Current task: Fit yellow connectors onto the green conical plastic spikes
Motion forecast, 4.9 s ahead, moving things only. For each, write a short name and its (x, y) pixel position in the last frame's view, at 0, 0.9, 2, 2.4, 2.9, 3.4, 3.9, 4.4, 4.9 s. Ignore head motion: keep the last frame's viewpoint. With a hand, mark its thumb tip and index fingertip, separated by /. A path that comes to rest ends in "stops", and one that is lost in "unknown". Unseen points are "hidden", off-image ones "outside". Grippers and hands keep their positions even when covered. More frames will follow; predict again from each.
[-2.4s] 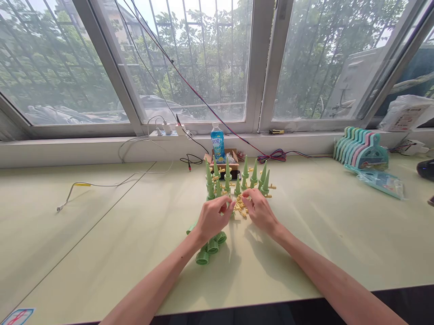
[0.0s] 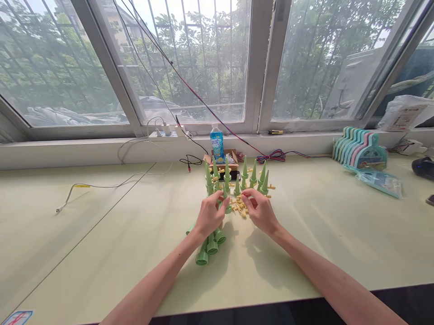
yellow plastic connector: (238, 197) (236, 199) (234, 205) stops
right hand: (243, 197)/(241, 199) (242, 199)/(239, 201) (237, 206)/(234, 205) (237, 204)/(234, 205) (236, 205)/(234, 206) (237, 203)/(237, 208) (238, 202)/(244, 214) (237, 207)/(237, 210) (237, 206)/(237, 207)

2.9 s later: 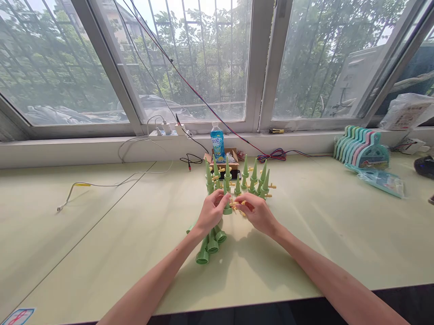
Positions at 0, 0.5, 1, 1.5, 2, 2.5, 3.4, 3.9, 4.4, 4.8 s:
right hand: (237, 204)/(235, 205) (237, 202)/(237, 207) (238, 201)/(244, 213) (237, 206)/(237, 209) (237, 205)/(238, 206) (238, 202)/(245, 215) (237, 204)/(238, 211) (238, 205)/(243, 214) (238, 202)/(244, 215) (238, 205)/(238, 210)

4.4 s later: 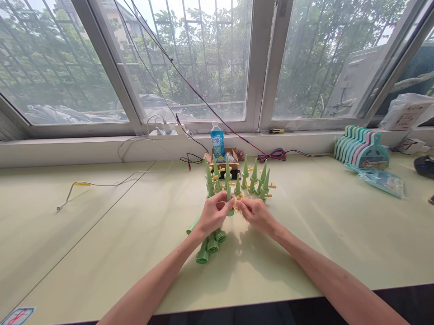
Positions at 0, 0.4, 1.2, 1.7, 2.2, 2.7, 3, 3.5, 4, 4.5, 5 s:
right hand: (238, 202)/(244, 215) (238, 205)/(238, 210) (239, 202)/(245, 213) (239, 203)/(240, 207) (240, 202)/(241, 209) (240, 201)/(244, 210) (240, 201)/(246, 211) (239, 200)/(241, 208) (240, 202)/(243, 209) (240, 201)/(247, 211) (240, 200)/(240, 206)

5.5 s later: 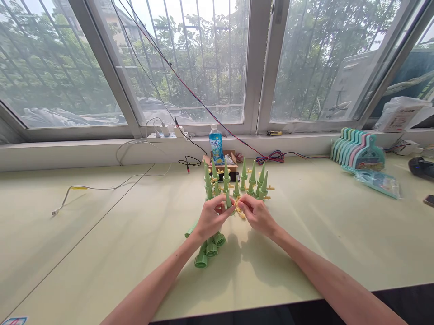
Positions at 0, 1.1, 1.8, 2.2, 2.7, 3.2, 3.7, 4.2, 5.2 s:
green conical plastic spike: (229, 202) (230, 207) (228, 203) (235, 208) (240, 204) (238, 189) (241, 185) stops
yellow plastic connector: (237, 203) (238, 203) (237, 200) (238, 201) (241, 196) (242, 181) hidden hidden hidden
left hand: (237, 209)/(234, 207) (235, 208)/(238, 209) (233, 206)/(232, 206) (236, 214)/(239, 204) (230, 204)/(231, 199) (218, 197)/(219, 197) (219, 199)/(221, 199) (220, 200)/(222, 200) (219, 203)/(220, 206)
right hand: (240, 204)/(242, 210) (240, 203)/(243, 212) (242, 198)/(243, 204) (234, 208)/(235, 211) (242, 200)/(242, 202) (245, 183)/(244, 184) (237, 168)/(239, 171) (236, 169)/(237, 172) (243, 202)/(242, 206)

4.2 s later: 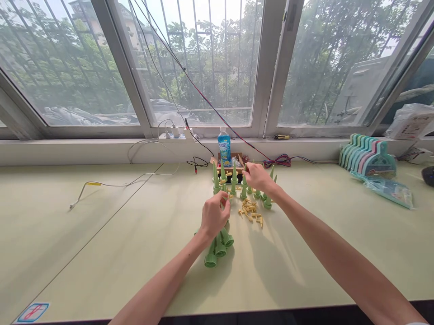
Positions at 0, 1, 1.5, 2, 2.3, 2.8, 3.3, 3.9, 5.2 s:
green conical plastic spike: hidden hidden hidden (230, 212) (230, 210) (238, 200) (241, 198) (238, 202) (236, 203)
left hand: (229, 201)/(230, 201) (227, 204)/(228, 206) (228, 207)/(230, 209) (234, 212)/(229, 213) (232, 213)/(229, 214) (238, 204)/(236, 204) (243, 204)/(240, 204) (243, 205)/(240, 208) (240, 199)/(240, 198)
right hand: (244, 171)/(245, 174) (251, 203)/(250, 207) (245, 215)/(245, 213) (243, 215)/(240, 211) (243, 216)/(241, 211) (246, 213)/(245, 216) (247, 210)/(246, 214) (249, 206)/(248, 211) (251, 202)/(246, 203)

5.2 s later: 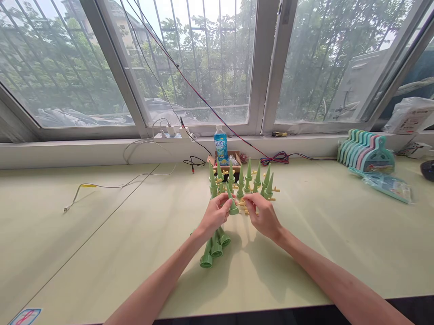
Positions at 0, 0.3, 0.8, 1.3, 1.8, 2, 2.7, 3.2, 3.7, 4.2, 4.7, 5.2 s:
green conical plastic spike: (232, 202) (233, 203) (234, 204) (233, 204) (232, 204) (232, 205) (236, 203) (237, 200) (237, 204) (240, 211) (239, 201) (236, 207)
left hand: (236, 198)/(237, 197) (237, 199)/(238, 198) (239, 200)/(240, 200) (239, 202)/(241, 200) (237, 200)/(237, 200) (237, 201)/(238, 201) (238, 206)/(239, 206) (229, 193)/(229, 200) (237, 199)/(237, 200) (240, 208)/(237, 199) (235, 199)/(234, 202) (236, 197)/(235, 218)
right hand: (248, 201)/(243, 202) (247, 202)/(242, 203) (247, 202)/(242, 203) (245, 203)/(241, 203) (242, 207)/(237, 206) (242, 207)/(239, 209) (243, 207)/(247, 216) (246, 201)/(245, 206) (246, 202)/(246, 210) (246, 200)/(254, 212) (248, 199)/(251, 210) (245, 204)/(245, 212)

